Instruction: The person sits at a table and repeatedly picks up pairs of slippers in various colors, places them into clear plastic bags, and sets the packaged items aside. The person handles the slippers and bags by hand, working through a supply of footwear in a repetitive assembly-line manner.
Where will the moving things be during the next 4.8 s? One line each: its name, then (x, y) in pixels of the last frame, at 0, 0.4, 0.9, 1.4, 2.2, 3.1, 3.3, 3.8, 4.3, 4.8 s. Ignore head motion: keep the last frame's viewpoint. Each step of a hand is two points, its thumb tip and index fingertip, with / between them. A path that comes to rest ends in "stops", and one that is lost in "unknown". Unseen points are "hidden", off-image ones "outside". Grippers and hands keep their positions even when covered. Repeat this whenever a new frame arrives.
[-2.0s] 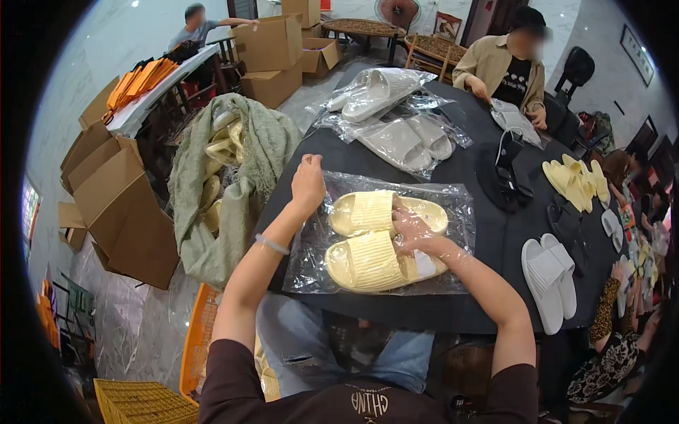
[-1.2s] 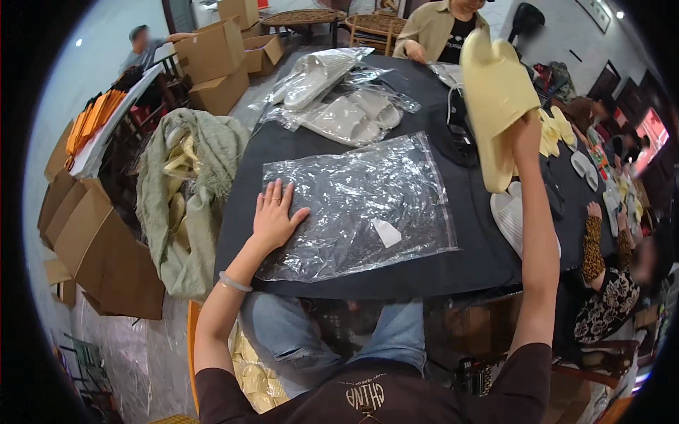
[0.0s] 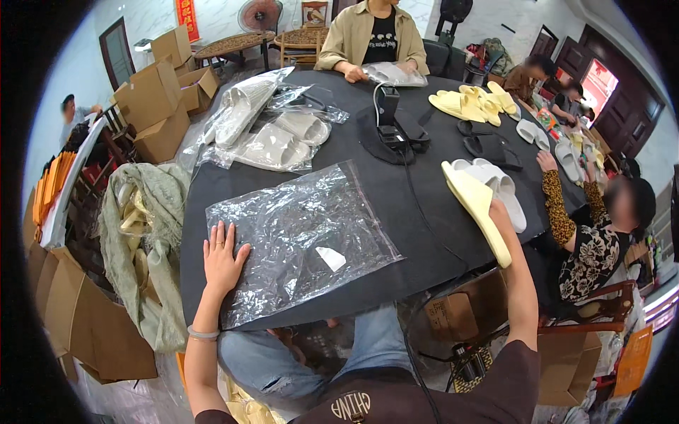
pair of yellow slippers: (476, 207) (477, 204) (231, 241) (289, 233) (340, 213) (349, 221) (414, 193) (476, 198) (471, 193) (471, 193)
left hand: (246, 248)/(229, 226) (249, 247)/(232, 226) (225, 246)/(216, 230) (234, 246)/(221, 228) (231, 237)/(222, 219) (245, 322)/(220, 264) (244, 322)/(219, 266) (247, 322)/(222, 265) (250, 320)/(223, 265) (244, 320)/(220, 266)
right hand: (478, 204)/(474, 203) (487, 200)/(485, 195) (228, 220)/(230, 217) (280, 219)/(295, 220) (333, 196)/(346, 198) (357, 207)/(358, 205) (429, 180)/(426, 176) (489, 188)/(487, 186) (481, 163)/(493, 154) (276, 189)/(276, 175)

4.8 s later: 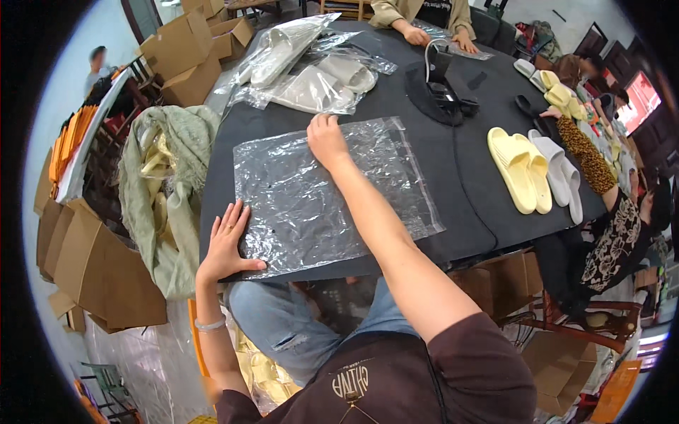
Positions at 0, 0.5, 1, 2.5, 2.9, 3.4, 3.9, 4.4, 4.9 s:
pair of yellow slippers: hidden hidden hidden (159, 160) (172, 201) (188, 239) (200, 230) (181, 237) (108, 195)
clear plastic bag: hidden hidden hidden (163, 165) (182, 210) (192, 246) (204, 236) (189, 247) (127, 214)
left hand: (264, 268)/(245, 208) (369, 295)/(384, 243) (329, 226)/(304, 188) (161, 179)/(165, 176) (186, 240)/(192, 235) (161, 246)/(164, 247) (173, 246)/(182, 272) (170, 258)/(174, 254) (99, 239)/(101, 220)
right hand: (314, 132)/(316, 117) (312, 133)/(316, 120) (326, 128)/(323, 117) (340, 128)/(330, 119) (335, 127)/(327, 119) (334, 128)/(325, 119) (337, 128)/(328, 120) (314, 124)/(312, 117) (252, 183)/(253, 160)

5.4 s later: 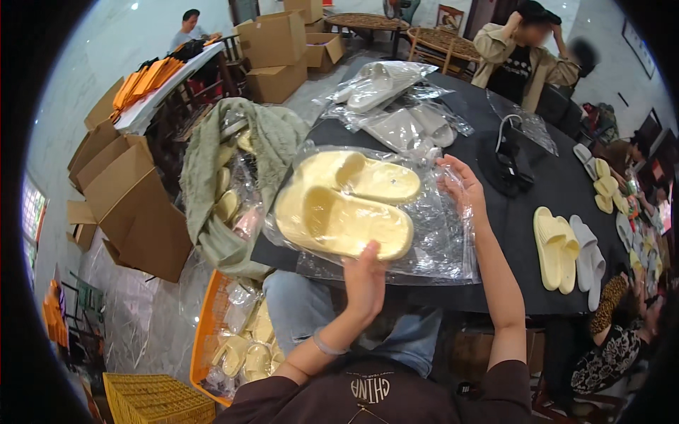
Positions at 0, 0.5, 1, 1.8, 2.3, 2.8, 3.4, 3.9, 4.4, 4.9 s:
pair of yellow slippers: (346, 205) (372, 220) (372, 221) (378, 220) (373, 221) (377, 222) (377, 215) (382, 208) (513, 185) (332, 159)
clear plastic bag: (366, 210) (388, 223) (386, 223) (386, 220) (387, 224) (386, 222) (383, 222) (387, 217) (387, 216) (398, 233)
left hand: (372, 246)/(371, 231) (317, 188)/(314, 182) (328, 169)/(320, 174) (323, 158)/(323, 163) (305, 172)/(302, 176) (322, 243)/(315, 243) (303, 273)/(292, 274) (320, 256)/(313, 246) (319, 264)/(321, 245) (298, 195)/(308, 181)
right hand: (445, 180)/(446, 159) (467, 188)/(458, 197) (440, 170)/(437, 180) (462, 177)/(452, 182) (475, 187)/(466, 184) (425, 225)/(423, 212) (390, 228)/(383, 204) (390, 208)/(380, 197) (519, 186)/(517, 173) (349, 132)/(362, 131)

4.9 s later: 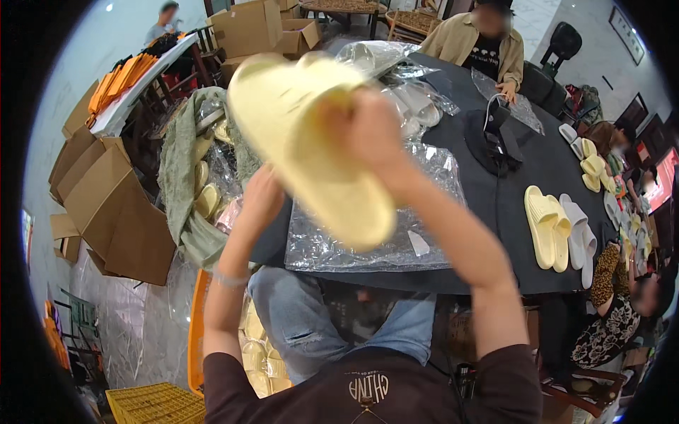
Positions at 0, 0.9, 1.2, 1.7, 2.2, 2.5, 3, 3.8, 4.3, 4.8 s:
pair of yellow slippers: (313, 143) (428, 199) (433, 199) (348, 230) (503, 216) (543, 287) (574, 298) (535, 271) (550, 224) (549, 209)
left hand: (278, 185)/(287, 169) (310, 179)/(308, 158) (314, 186)/(311, 158) (302, 273)/(314, 221) (297, 274)/(304, 212) (305, 237)/(302, 196) (299, 232)/(300, 206) (298, 236)/(304, 208) (300, 240)/(298, 211) (303, 237)/(298, 206)
right hand: (331, 112)/(343, 111) (428, 182)/(441, 182) (432, 183)/(446, 184) (346, 223)/(358, 216) (509, 208)/(502, 197) (548, 278)/(543, 270) (581, 287)/(584, 292) (537, 277)/(539, 262) (560, 221)/(559, 220) (565, 205)/(570, 201)

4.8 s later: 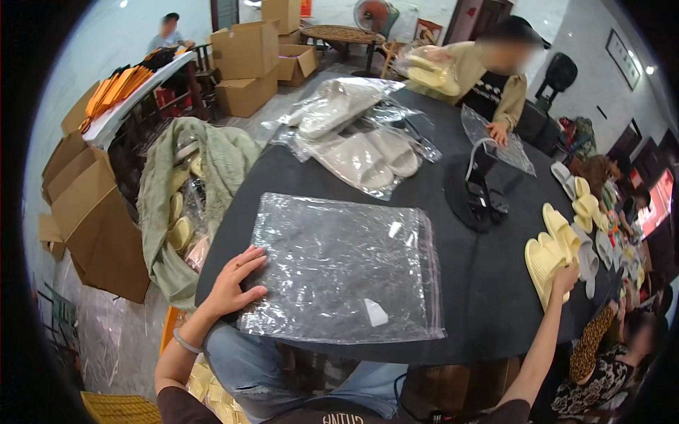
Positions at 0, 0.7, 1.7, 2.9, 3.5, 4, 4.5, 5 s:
pair of yellow slippers: (546, 268) (551, 283) stops
pair of light gray slippers: (334, 106) (334, 106) (334, 106) (366, 262) (475, 194) (406, 267) (536, 235) (341, 224)
clear plastic bag: (332, 108) (332, 108) (332, 108) (367, 277) (456, 212) (379, 277) (362, 259) (336, 286)
left hand: (266, 291)/(264, 259) (297, 145)/(304, 138) (343, 208)/(334, 187) (304, 326)/(281, 294) (291, 315)/(279, 282) (292, 267)/(303, 276) (277, 264)/(275, 275) (294, 224)/(300, 198)
right hand: (564, 264)/(571, 259) (448, 291)/(444, 279) (475, 296)/(476, 281) (392, 275)/(387, 243) (466, 234)/(467, 212) (407, 294)/(396, 270) (548, 241)/(546, 225) (332, 201)/(340, 197)

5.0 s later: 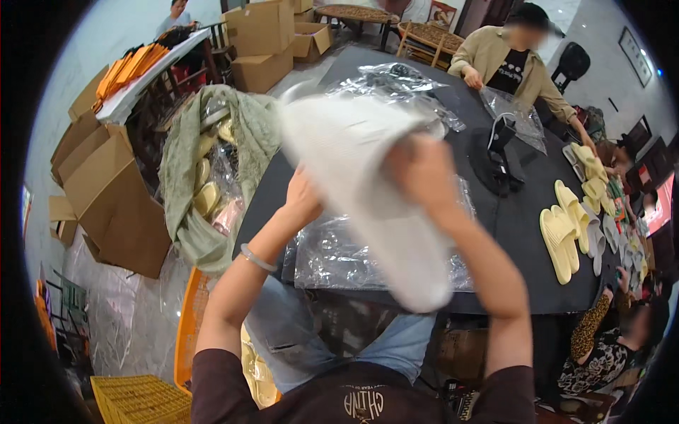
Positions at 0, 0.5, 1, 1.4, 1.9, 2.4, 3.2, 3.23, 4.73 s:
pair of light gray slippers: (366, 185) (383, 222) (438, 220) (443, 215) (398, 242) (509, 214) (541, 254) (543, 252) (545, 237)
clear plastic bag: (366, 242) (381, 227) stops
left hand: (330, 179)/(337, 155) (334, 195)/(328, 169) (329, 188)/(321, 163) unknown
right hand: (389, 147)/(391, 146) (387, 213)/(393, 208) (440, 205)/(456, 200) (450, 197)/(460, 192) (401, 237)/(409, 227) (535, 207)/(527, 198) (554, 250)/(556, 244) (556, 248)/(557, 242) (380, 180)/(382, 166)

